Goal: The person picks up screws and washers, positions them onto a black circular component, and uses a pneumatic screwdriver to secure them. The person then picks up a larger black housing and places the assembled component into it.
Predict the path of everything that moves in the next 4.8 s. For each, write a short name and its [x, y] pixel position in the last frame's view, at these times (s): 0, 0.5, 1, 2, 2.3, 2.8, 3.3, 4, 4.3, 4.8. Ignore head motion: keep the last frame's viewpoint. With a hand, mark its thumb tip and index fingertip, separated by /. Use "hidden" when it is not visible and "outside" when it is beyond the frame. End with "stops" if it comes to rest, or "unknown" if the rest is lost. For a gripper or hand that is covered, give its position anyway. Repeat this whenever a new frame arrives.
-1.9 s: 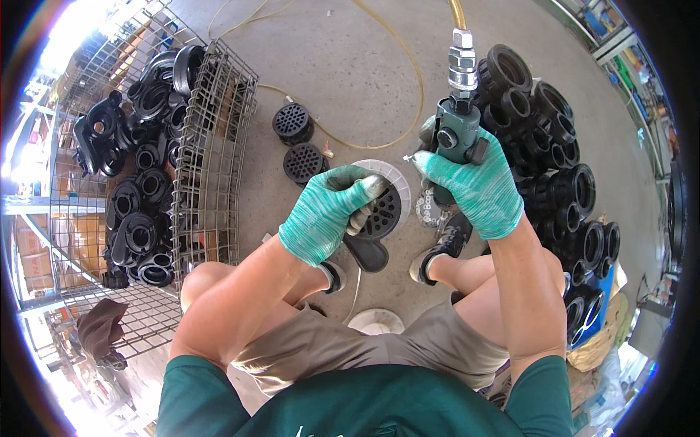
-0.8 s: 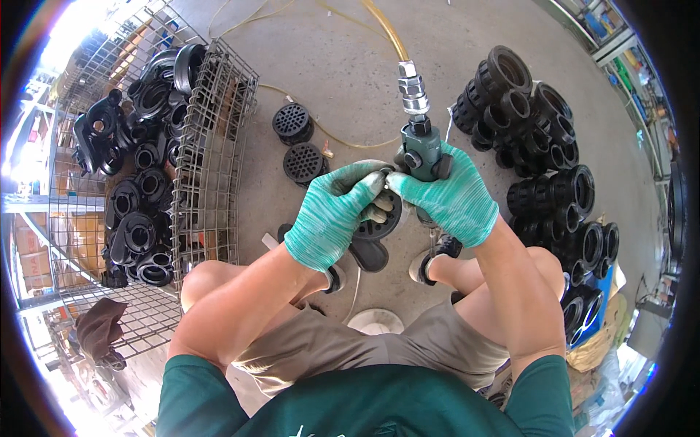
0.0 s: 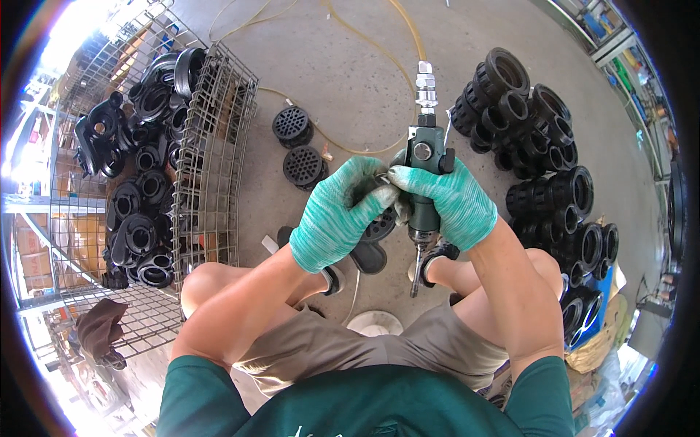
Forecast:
green pneumatic screwdriver: [424, 175] [419, 175] [419, 175] [494, 133] [496, 129] [493, 132] [495, 137] [451, 173] [440, 178] [405, 196]
small silver screw with washer: [386, 177] [381, 172] [380, 171] [361, 185] [366, 191] [373, 213] [374, 202] [388, 214] hidden hidden
left hand: [390, 191]/[388, 170] [384, 182]/[385, 165] [385, 186]/[381, 165] [357, 193]/[359, 184] [365, 199]/[365, 188] [369, 218]/[368, 208] [370, 210]/[368, 199] [385, 218]/[379, 209] [385, 218]/[378, 210] [387, 223]/[380, 219]
right hand: [397, 172]/[395, 171] [392, 171]/[393, 163] [394, 168]/[389, 163] [496, 98]/[491, 97] [503, 91]/[491, 94] [498, 94]/[488, 96] [500, 100]/[485, 103] [416, 173]/[426, 148] [409, 183]/[415, 156] [379, 211]/[377, 187]

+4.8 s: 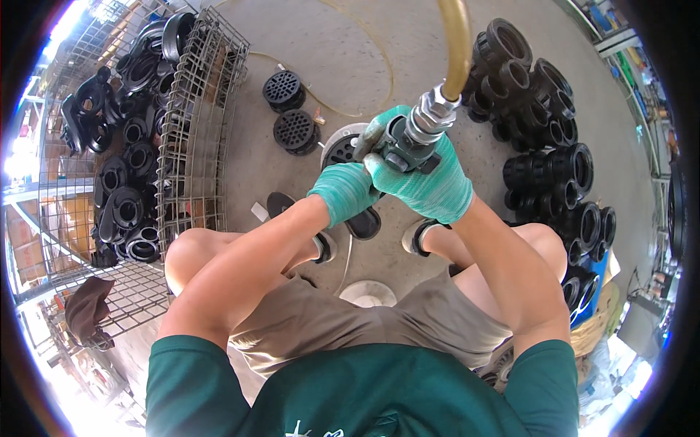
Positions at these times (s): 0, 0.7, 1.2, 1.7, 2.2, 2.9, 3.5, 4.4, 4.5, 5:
green pneumatic screwdriver: [402, 151] [426, 125] [396, 147] [417, 126] [411, 132] [422, 131] [422, 111] [452, 80] [450, 81] [409, 107]
small silver screw with washer: hidden hidden hidden [374, 149] [373, 148] [375, 135] [328, 151] [325, 164] [325, 164] [337, 178]
left hand: [381, 186]/[374, 182] [381, 182]/[373, 168] [361, 134]/[380, 128] [370, 150]/[380, 130] [376, 151]/[384, 124] [369, 142]/[377, 134] [331, 154]/[335, 144] [331, 168]/[333, 154] [332, 170]/[334, 154] [339, 184]/[339, 167]
right hand: [374, 167]/[373, 140] [386, 138]/[387, 105] [383, 170]/[381, 139] [391, 149]/[392, 125] [385, 155]/[390, 129] [386, 145]/[392, 125] [398, 100]/[398, 83] [453, 40]/[440, 44] [450, 40]/[438, 45] [391, 87]/[404, 73]

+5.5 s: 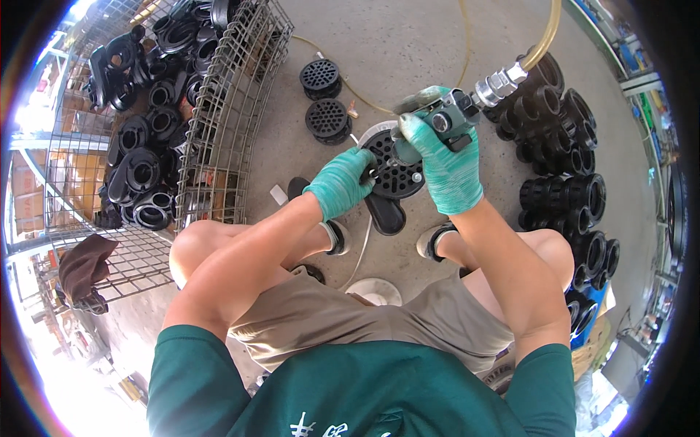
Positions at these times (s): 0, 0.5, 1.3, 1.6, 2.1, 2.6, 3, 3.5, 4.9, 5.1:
green pneumatic screwdriver: [435, 127] [389, 157] [380, 157] [386, 152] [450, 93] [429, 96] [426, 93] [421, 92] [458, 158] [460, 156]
left hand: [370, 180]/[374, 165] [372, 147]/[382, 131] [381, 161]/[385, 141] [379, 170]/[387, 154] [376, 180]/[380, 161] stops
right hand: [407, 121]/[416, 100] [354, 175]/[354, 131] [353, 177]/[349, 156] [353, 175]/[348, 153] [413, 92]/[419, 67] [395, 100]/[398, 80] [395, 100]/[397, 82] [391, 103]/[392, 82] [426, 163]/[431, 141] [427, 163]/[431, 141]

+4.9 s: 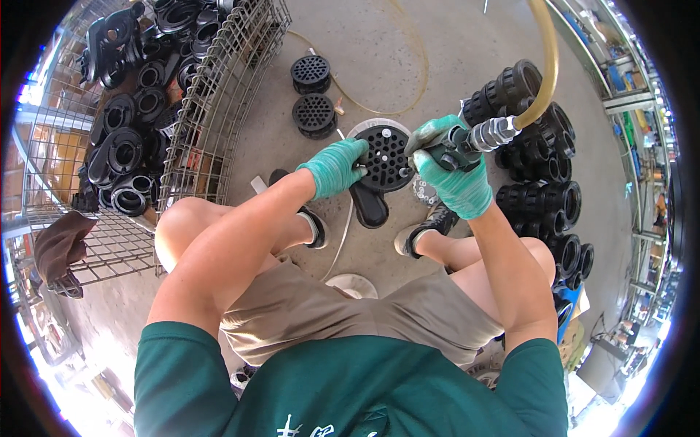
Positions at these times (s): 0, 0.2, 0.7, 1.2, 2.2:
green pneumatic screwdriver: [448, 153] [450, 151] [449, 152] [453, 129] [390, 137]
left hand: [361, 169]/[363, 156] [361, 169]/[363, 157] [361, 169]/[364, 158] [361, 182]/[360, 142] [381, 183]/[366, 140]
right hand: [417, 156]/[425, 135] [418, 156]/[425, 135] [415, 157]/[418, 137] [409, 131]/[415, 106] [355, 153]/[355, 129]

